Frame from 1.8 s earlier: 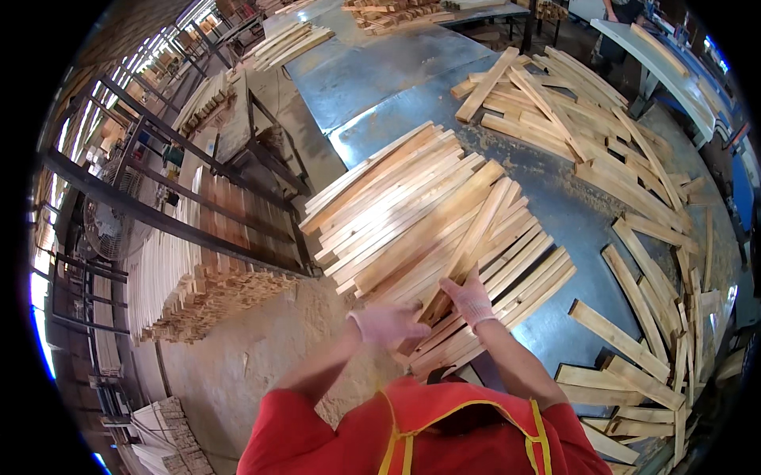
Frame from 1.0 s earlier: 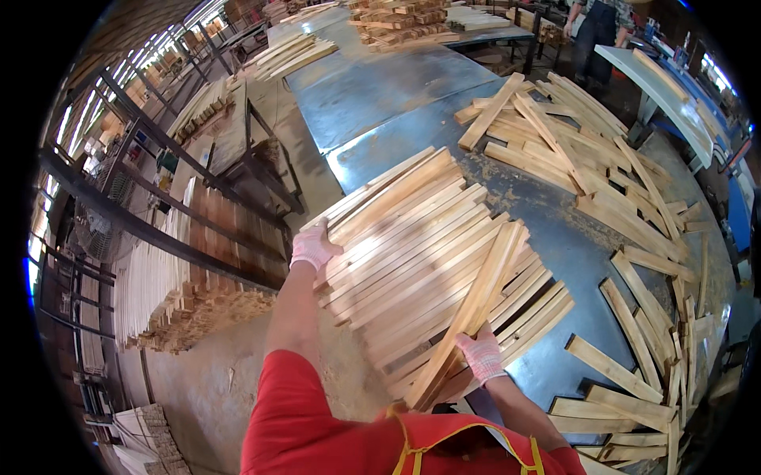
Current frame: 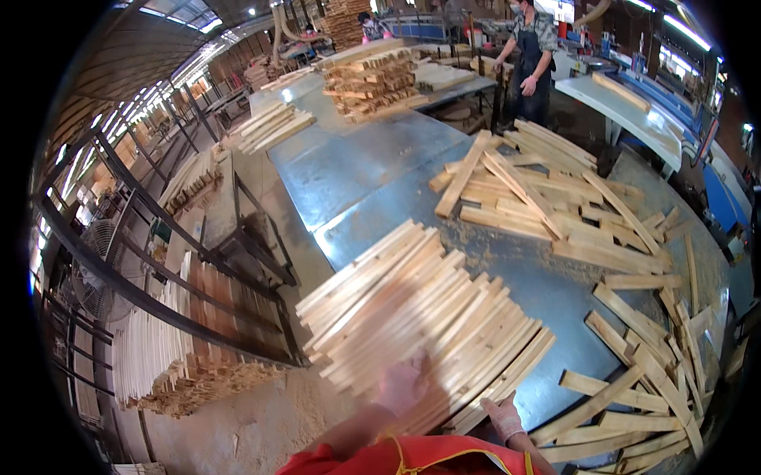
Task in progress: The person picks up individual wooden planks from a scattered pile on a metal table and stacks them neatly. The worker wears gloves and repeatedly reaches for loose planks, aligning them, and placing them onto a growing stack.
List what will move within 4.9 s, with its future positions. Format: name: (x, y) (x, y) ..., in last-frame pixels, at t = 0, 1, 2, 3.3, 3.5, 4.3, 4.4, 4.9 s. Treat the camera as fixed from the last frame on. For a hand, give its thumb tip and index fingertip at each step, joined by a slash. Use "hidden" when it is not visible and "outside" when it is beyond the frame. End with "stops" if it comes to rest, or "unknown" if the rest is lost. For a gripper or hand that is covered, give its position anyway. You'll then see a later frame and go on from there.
pale wooden plank: hidden (598, 412) (459, 299) (413, 297) (421, 298) hidden hidden hidden
pale wooden plank: hidden (599, 317) (599, 317) (480, 283) (490, 314) (463, 339) (446, 336) (397, 326)
pale wooden plank: hidden hidden (632, 379) (612, 419) (612, 419) (604, 381) (596, 366) (468, 355)
left hand: (425, 379)/(419, 348) (366, 282)/(365, 250) (413, 342)/(412, 331) (374, 335)/(376, 313) (410, 338)/(413, 310) (446, 371)/(450, 349) (419, 370)/(423, 344) (454, 376)/(454, 358)
right hand: (481, 402)/(520, 394) (472, 310)/(487, 304) (587, 370)/(603, 346) (486, 349)/(501, 331) (518, 370)/(518, 352) (608, 372)/(633, 360) (611, 348)/(634, 339) (535, 338)/(543, 333)

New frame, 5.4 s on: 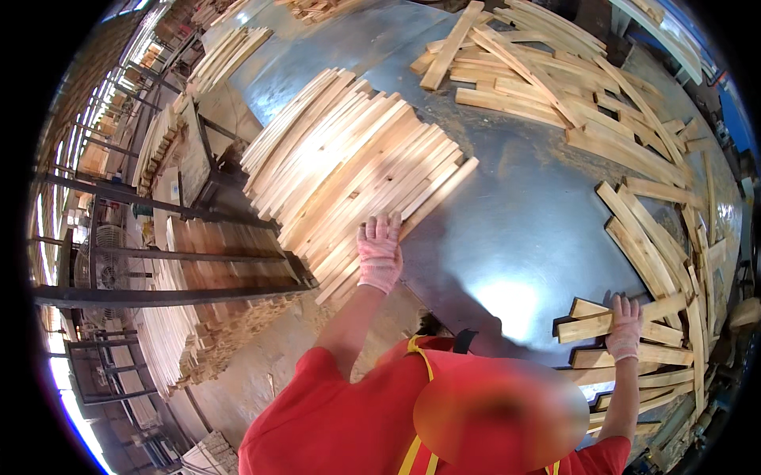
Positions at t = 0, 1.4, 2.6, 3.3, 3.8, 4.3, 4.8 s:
pale wooden plank: (621, 318) (421, 249) hidden hidden hidden hidden hidden
pale wooden plank: hidden hidden (548, 241) (414, 245) hidden hidden hidden
pale wooden plank: hidden hidden hidden (594, 330) (444, 247) (434, 227) (434, 227)
left hand: (394, 246)/(393, 214) (406, 277)/(421, 248) (470, 327)/(461, 286) (350, 297)/(357, 301) (397, 261)/(402, 227) (312, 231)/(302, 199) (418, 272)/(414, 231)
right hand: (613, 324)/(617, 299) (405, 247)/(403, 236) (566, 203)/(563, 208) (579, 321)/(609, 321) (432, 264)/(442, 248) (437, 275)/(443, 258) (641, 341)/(648, 355)

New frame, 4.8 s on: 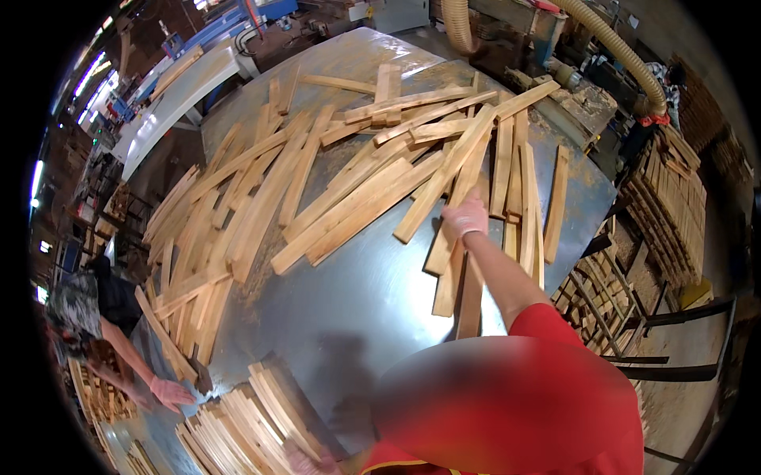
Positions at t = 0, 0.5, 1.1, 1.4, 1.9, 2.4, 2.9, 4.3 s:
pale wooden plank: (459, 208) (441, 228) (337, 346) (308, 404) (302, 407) hidden hidden hidden
pale wooden plank: (528, 214) (530, 225) (508, 280) stops
pale wooden plank: hidden hidden (442, 207) (442, 207) (440, 206) (347, 309) (260, 458) hidden
left hand: (328, 452)/(296, 444) (392, 344)/(371, 311) (371, 401)/(359, 390) (340, 446)/(316, 440) (333, 443)/(299, 437) (363, 415)/(322, 412) (288, 456)/(268, 445) (386, 447)/(378, 437)
right hand: (450, 210)/(471, 195) (520, 216)/(546, 199) (360, 383)/(347, 363) (401, 318)/(399, 303) (446, 214)/(433, 199) (338, 284)/(323, 270) (318, 372)/(305, 357) (312, 276)/(297, 249)

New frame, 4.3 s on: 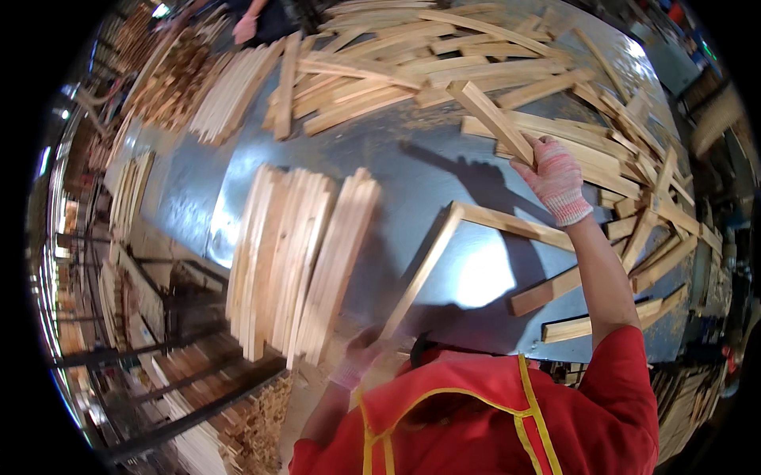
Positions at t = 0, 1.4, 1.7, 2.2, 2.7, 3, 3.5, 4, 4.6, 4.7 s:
pale wooden plank: (416, 279) (354, 276) (354, 276) hidden hidden hidden hidden hidden hidden hidden
pale wooden plank: (517, 226) (514, 239) (464, 250) (336, 244) hidden hidden hidden hidden hidden hidden
pale wooden plank: (505, 131) (644, 232) (611, 242) (399, 262) (354, 281) hidden hidden hidden hidden hidden
pale wooden plank: hidden hidden hidden hidden (626, 241) (607, 243) (496, 223) (397, 263) (361, 271) (362, 264)
pale wooden plank: hidden hidden hidden hidden (648, 223) (648, 223) (637, 231) (449, 262) (407, 260) (408, 261)
left hand: (385, 342)/(382, 328) (478, 289)/(482, 283) (420, 286)/(455, 296) (345, 319)/(328, 289) (262, 335)/(242, 312) (371, 311)/(352, 280) (455, 291)/(444, 258) (385, 288)/(397, 295) (387, 294)/(376, 263) (385, 290)/(372, 258)
right hand: (513, 163)/(521, 135) (602, 208)/(608, 186) (622, 226)/(642, 235) (408, 252)/(406, 244) (476, 248)/(483, 231) (590, 232)/(622, 235) (627, 238)/(640, 239) (446, 311)/(439, 295) (398, 322)/(410, 292) (395, 323)/(407, 291)

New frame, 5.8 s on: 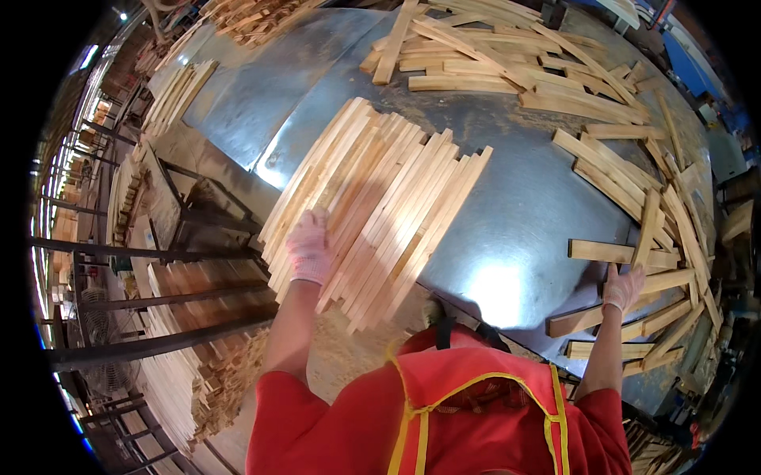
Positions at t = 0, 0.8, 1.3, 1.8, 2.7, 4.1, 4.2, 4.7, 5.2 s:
pale wooden plank: (644, 237) (531, 232) (404, 223) hidden hidden hidden hidden hidden hidden
pale wooden plank: (623, 254) (608, 246) (487, 249) (454, 244) hidden hidden hidden hidden hidden
pale wooden plank: hidden hidden (652, 290) (652, 290) (632, 212) (366, 210) (373, 203) (374, 208) hidden
pale wooden plank: hidden hidden hidden hidden hidden (640, 240) (645, 243) (646, 247) (495, 245)
left hand: (329, 233)/(323, 215) (483, 288)/(478, 253) (393, 269)/(381, 243) (329, 273)/(329, 243) (349, 328)/(331, 322) (358, 270)/(350, 240) (359, 268)/(350, 236) (365, 276)/(372, 245) (326, 257)/(320, 224)
right hand: (612, 269)/(635, 264) (620, 260)/(620, 235) (488, 237)/(487, 245) (473, 270)/(479, 253) (614, 228)/(624, 215) (567, 243)/(572, 206) (598, 243)/(596, 207) (624, 247)/(631, 220) (521, 197)/(519, 213)

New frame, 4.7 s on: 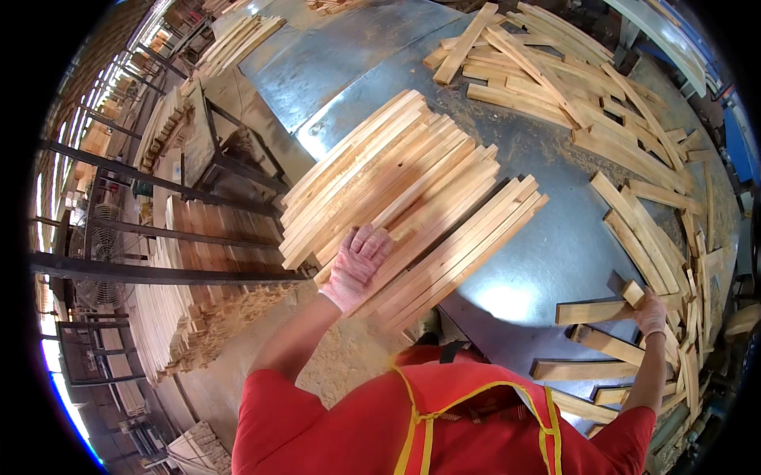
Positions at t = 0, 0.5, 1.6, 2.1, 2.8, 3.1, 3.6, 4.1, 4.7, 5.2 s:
pale wooden plank: (652, 316) (507, 273) (469, 260) hidden hidden hidden hidden hidden hidden hidden
pale wooden plank: hidden (615, 306) (583, 314) (502, 285) hidden hidden hidden hidden hidden hidden
pale wooden plank: hidden (627, 353) (628, 313) (528, 295) (485, 266) hidden hidden hidden hidden hidden
pale wooden plank: hidden hidden (620, 351) (620, 351) (607, 353) (578, 341) (528, 291) hidden hidden hidden
pale wooden plank: hidden hidden hidden hidden (687, 327) (679, 296) (578, 315) (497, 284) hidden hidden
pale wooden plank: hidden hidden hidden hidden hidden hidden (670, 396) (670, 396) (657, 392) (627, 394)
left hand: (374, 267)/(388, 240) (342, 239)/(344, 206) (510, 329)/(526, 301) (420, 353)/(419, 332) (477, 343)/(500, 313) (514, 344)/(537, 316) (476, 338)/(475, 324) (433, 330)/(443, 300) (528, 372)/(553, 340) (485, 380)/(500, 356)
right hand: (631, 310)/(645, 285) (546, 233)/(539, 247) (602, 316)/(607, 285) (533, 284)/(527, 287) (570, 344)/(576, 327) (658, 308)/(674, 287) (555, 324)/(556, 313) (558, 320)/(563, 313) (583, 395)/(595, 382) (577, 409)/(588, 389)

